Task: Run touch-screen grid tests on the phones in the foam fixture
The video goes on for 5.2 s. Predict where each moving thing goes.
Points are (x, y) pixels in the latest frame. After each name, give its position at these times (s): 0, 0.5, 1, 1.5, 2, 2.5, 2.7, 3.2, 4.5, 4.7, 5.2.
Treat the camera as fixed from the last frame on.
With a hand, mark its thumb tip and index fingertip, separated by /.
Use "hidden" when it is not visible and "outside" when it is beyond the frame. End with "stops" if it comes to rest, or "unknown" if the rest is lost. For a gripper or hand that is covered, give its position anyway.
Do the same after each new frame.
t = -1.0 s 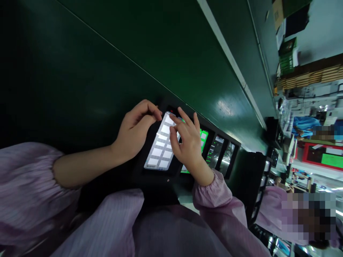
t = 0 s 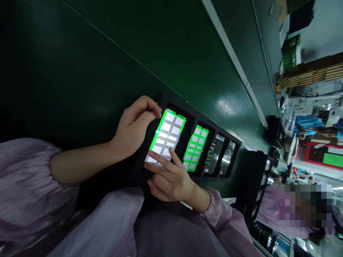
right hand: (148, 179)/(154, 184) (162, 176)/(165, 185) (175, 171)/(174, 183) (184, 144)/(180, 150) (175, 132)/(171, 138) (162, 171)/(164, 180) (159, 180)/(165, 188) (173, 166)/(174, 179) (177, 153)/(176, 164) (167, 153)/(167, 162) (156, 151)/(159, 155)

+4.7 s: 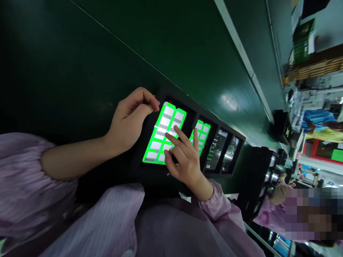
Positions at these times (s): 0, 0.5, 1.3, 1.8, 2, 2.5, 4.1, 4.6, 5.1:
left hand: (151, 106)/(155, 110) (151, 106)/(155, 110) (152, 107)/(155, 109) (152, 107)/(154, 109) (152, 106)/(156, 109) (152, 106)/(155, 110) (152, 104)/(155, 109) (162, 116)/(165, 102) (182, 124)/(191, 113)
right hand: (166, 149)/(166, 158) (155, 147)/(159, 150) (211, 171)/(195, 170) (161, 175)/(160, 177) (167, 165)/(165, 171) (175, 152)/(169, 159) (165, 118)/(163, 121) unknown

